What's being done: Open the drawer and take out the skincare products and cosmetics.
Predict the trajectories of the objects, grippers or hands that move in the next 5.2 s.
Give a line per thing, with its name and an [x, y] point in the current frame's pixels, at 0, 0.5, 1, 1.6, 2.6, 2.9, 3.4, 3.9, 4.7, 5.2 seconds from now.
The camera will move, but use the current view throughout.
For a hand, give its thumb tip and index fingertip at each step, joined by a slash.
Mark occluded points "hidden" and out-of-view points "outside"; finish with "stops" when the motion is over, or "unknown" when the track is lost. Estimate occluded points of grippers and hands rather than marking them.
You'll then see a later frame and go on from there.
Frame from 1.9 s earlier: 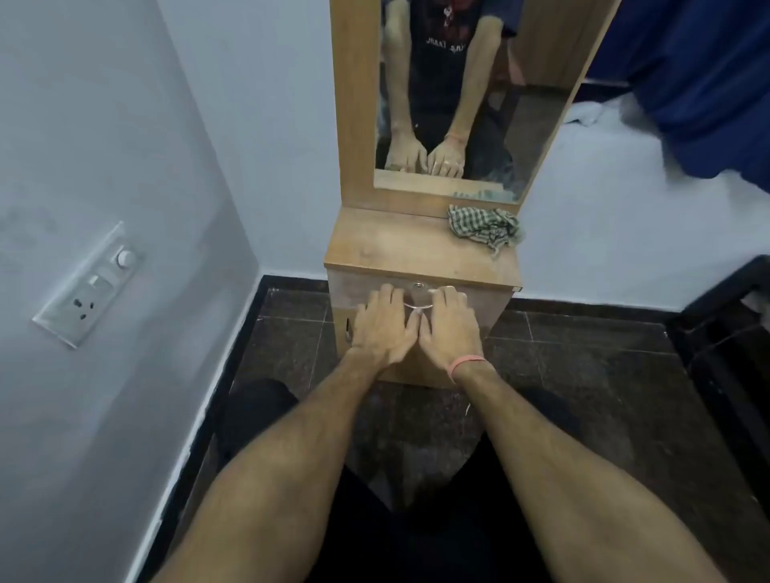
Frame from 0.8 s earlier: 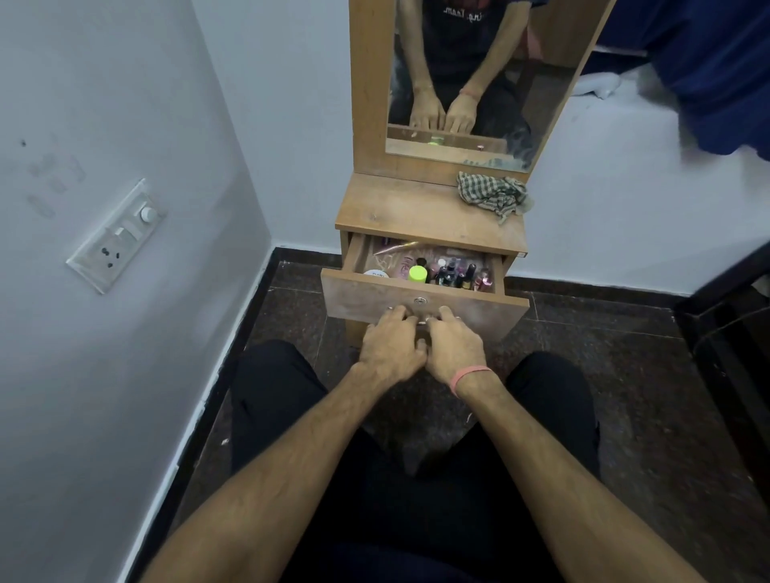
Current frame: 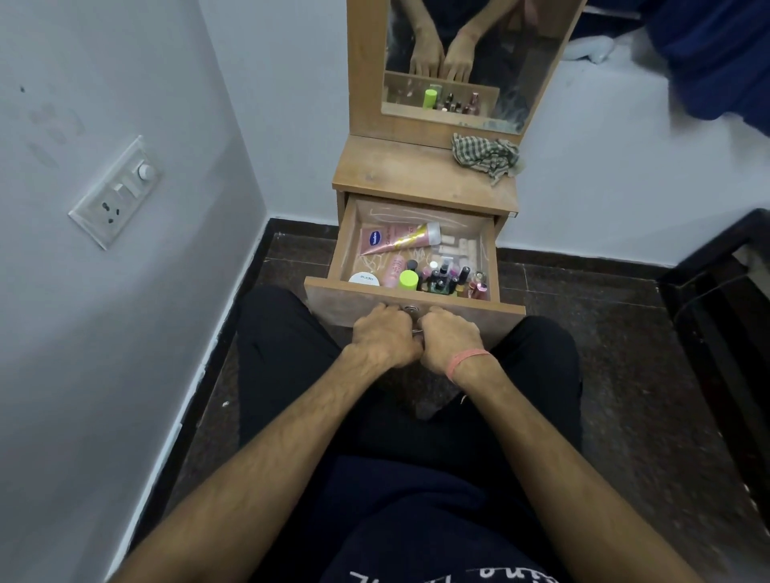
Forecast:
pink Vaseline tube: [401, 237] [401, 237] [405, 215] [390, 210] [375, 91] stops
round white jar: [363, 280] [363, 280] [363, 280] [363, 280] [363, 280] [363, 280] [363, 280] [355, 281] [362, 155] [362, 154]
left hand: [419, 335]/[404, 326] [421, 322]/[422, 319] [386, 225]/[396, 222] [395, 229]/[393, 228] [368, 125]/[357, 112] [371, 128]/[356, 115] [362, 226]/[354, 204] [351, 248]/[339, 229] [359, 148]/[350, 152] [351, 143]/[335, 147]
right hand: [424, 345]/[422, 330] [417, 328]/[414, 308] [432, 231]/[431, 222] [409, 213]/[416, 221] [368, 141]/[374, 132] [371, 143]/[374, 135] [375, 244]/[369, 244] [357, 282]/[372, 280] [366, 151]/[372, 144] [379, 139]/[380, 143]

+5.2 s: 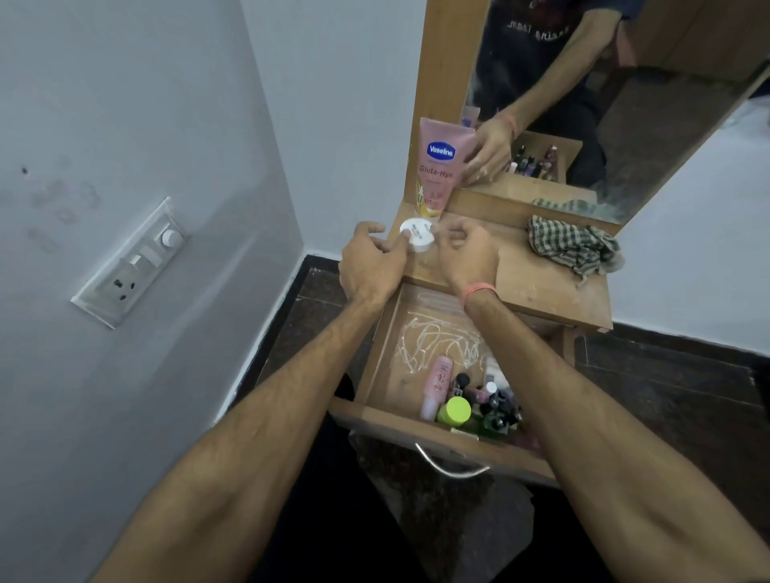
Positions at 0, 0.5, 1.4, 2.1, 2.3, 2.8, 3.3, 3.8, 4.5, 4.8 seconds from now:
small pink bottle with pale cap: [437, 387] [437, 400] [431, 263] [410, 235] stops
neon green bottle: [455, 412] [455, 412] [455, 412] [455, 412] [455, 412] [455, 412] [460, 410] [432, 396] [480, 235] [472, 204]
left hand: [406, 230]/[385, 229] [431, 393]/[430, 387] [419, 285]/[401, 254] [394, 257]/[402, 239] [396, 260]/[395, 242] [449, 392]/[445, 378] [483, 428]/[449, 401] [449, 418]/[431, 391] [458, 281]/[459, 245] [474, 256]/[483, 215]
right hand: [440, 228]/[440, 232] [443, 367]/[439, 371] [465, 272]/[462, 260] [404, 264]/[406, 251] [406, 269]/[410, 252] [471, 371]/[461, 367] [485, 410]/[464, 400] [474, 409]/[454, 393] [466, 252]/[484, 230] [460, 219]/[475, 197]

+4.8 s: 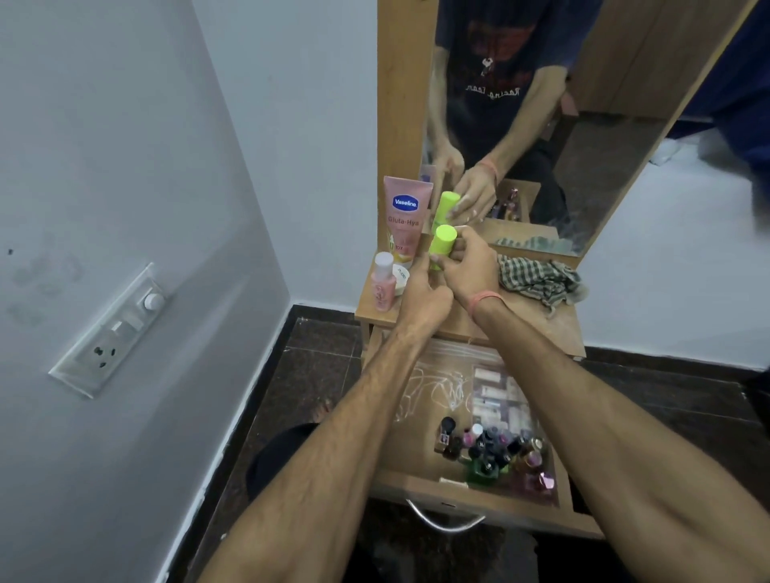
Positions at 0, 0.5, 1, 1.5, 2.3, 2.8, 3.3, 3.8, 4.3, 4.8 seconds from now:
dark bottle with black cap: [445, 434] [445, 434] [445, 434] [446, 435] [444, 417] [438, 273] [433, 265] [433, 265] [437, 270] [432, 264]
left hand: [444, 295]/[450, 256] [440, 301]/[431, 260] [465, 386]/[445, 359] [456, 457]/[439, 436] [441, 430]/[435, 423] [428, 280]/[429, 274] [418, 270]/[419, 267] [418, 274]/[420, 265] [426, 273]/[425, 268] [429, 279]/[426, 272]
right hand: [430, 261]/[441, 240] [425, 262]/[447, 243] [455, 349]/[452, 345] [464, 430]/[443, 427] [447, 412]/[450, 403] [444, 266]/[443, 259] [435, 262]/[433, 256] [439, 262]/[436, 254] [455, 280]/[446, 270] [435, 288]/[435, 281]

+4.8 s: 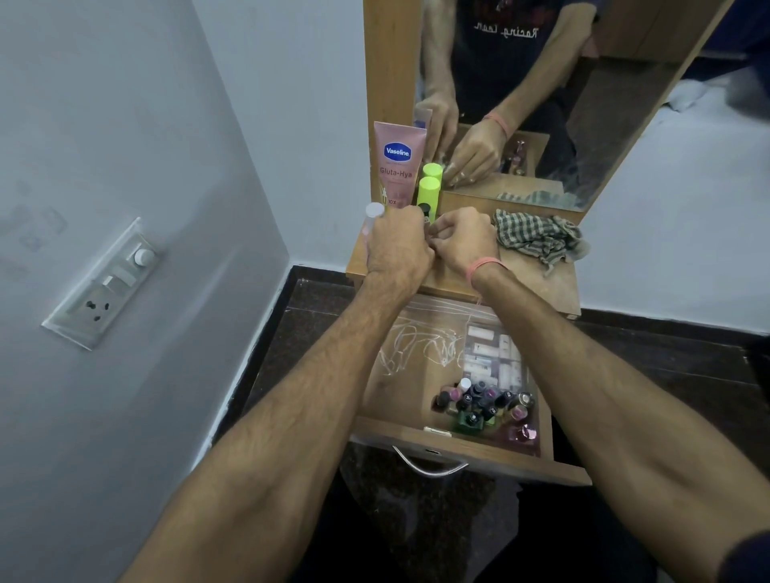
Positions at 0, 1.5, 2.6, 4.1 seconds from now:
brown nail polish bottle: [442, 402] [425, 355] [415, 237] [413, 247]
pink and red lip balm: [454, 396] [442, 359] [429, 239] [432, 239]
left hand: [421, 235]/[418, 228] [427, 351]/[424, 341] [413, 230]/[409, 218] [450, 383]/[448, 376]
right hand: [428, 245]/[429, 238] [454, 354]/[449, 346] [428, 234]/[428, 222] [461, 401]/[466, 387]

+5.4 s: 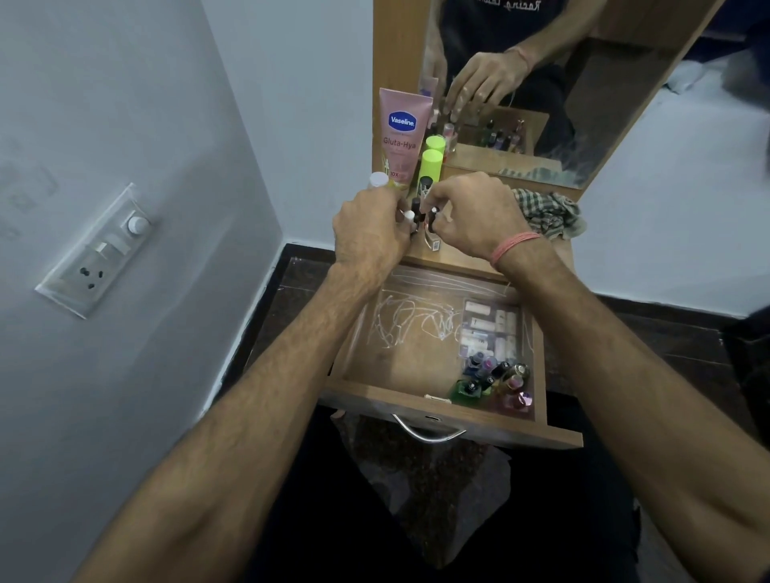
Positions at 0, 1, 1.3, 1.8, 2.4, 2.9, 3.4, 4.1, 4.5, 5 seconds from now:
clear green bottle: [467, 391] [467, 391] [467, 391] [463, 387] [465, 196] [460, 188] [455, 192] [459, 186] stops
blue nail polish bottle: [472, 367] [472, 367] [476, 365] [483, 362] [498, 193] [477, 190] [473, 188] [481, 184] stops
left hand: [408, 214]/[402, 205] [449, 361]/[451, 356] [457, 392]/[474, 380] [471, 397]/[473, 376] [487, 178]/[471, 165] [469, 159]/[458, 145] [466, 161]/[454, 145] [496, 331]/[492, 320] [506, 393]/[482, 382] [479, 375]/[473, 366]
right hand: [437, 215]/[425, 208] [468, 334]/[467, 334] [481, 359]/[475, 344] [486, 353]/[483, 349] [512, 178]/[512, 175] [485, 182]/[481, 177] [479, 174]/[473, 158] [492, 332]/[499, 333] [501, 368]/[491, 354] [484, 355]/[486, 345]

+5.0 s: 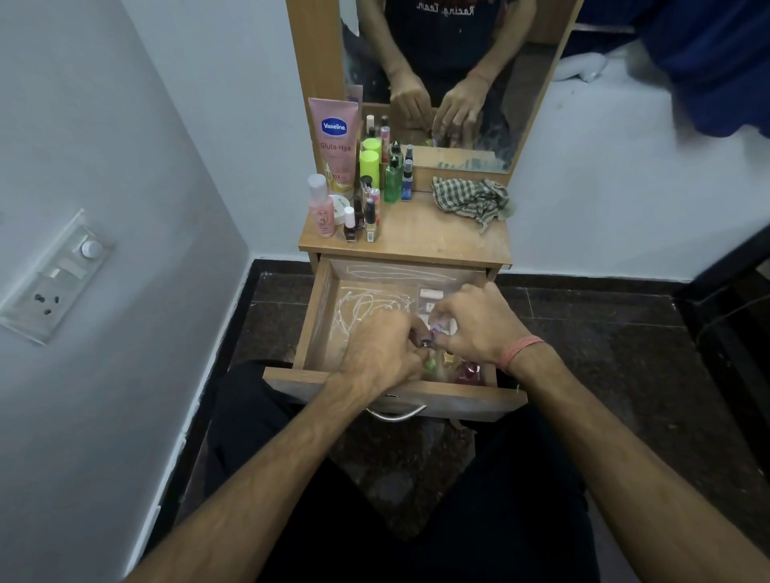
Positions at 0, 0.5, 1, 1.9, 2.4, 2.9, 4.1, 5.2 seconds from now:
lime green nail polish bottle: [430, 357] [397, 228] [391, 200] stops
purple and blue lip balm: [436, 337] [426, 213] [405, 190] stops
amber nail polish bottle: [451, 351] [451, 351] [451, 351] [451, 351] [451, 351] [449, 356] [388, 208] [386, 215]
pink and yellow lip balm: [464, 356] [464, 356] [464, 356] [464, 356] [464, 356] [464, 352] [406, 205] [402, 203]
left hand: [430, 350]/[424, 342] [396, 213]/[396, 196] [386, 183]/[386, 170] [403, 176]/[398, 151] [453, 344]/[453, 322] [447, 345]/[449, 339] [386, 194]/[390, 181] [463, 341]/[455, 330]
right hand: [431, 330]/[434, 322] [437, 201]/[434, 198] [416, 181]/[409, 177] [414, 186]/[418, 183] [472, 337]/[475, 336] [459, 357]/[469, 350] [418, 194]/[406, 189] [461, 322]/[457, 327]

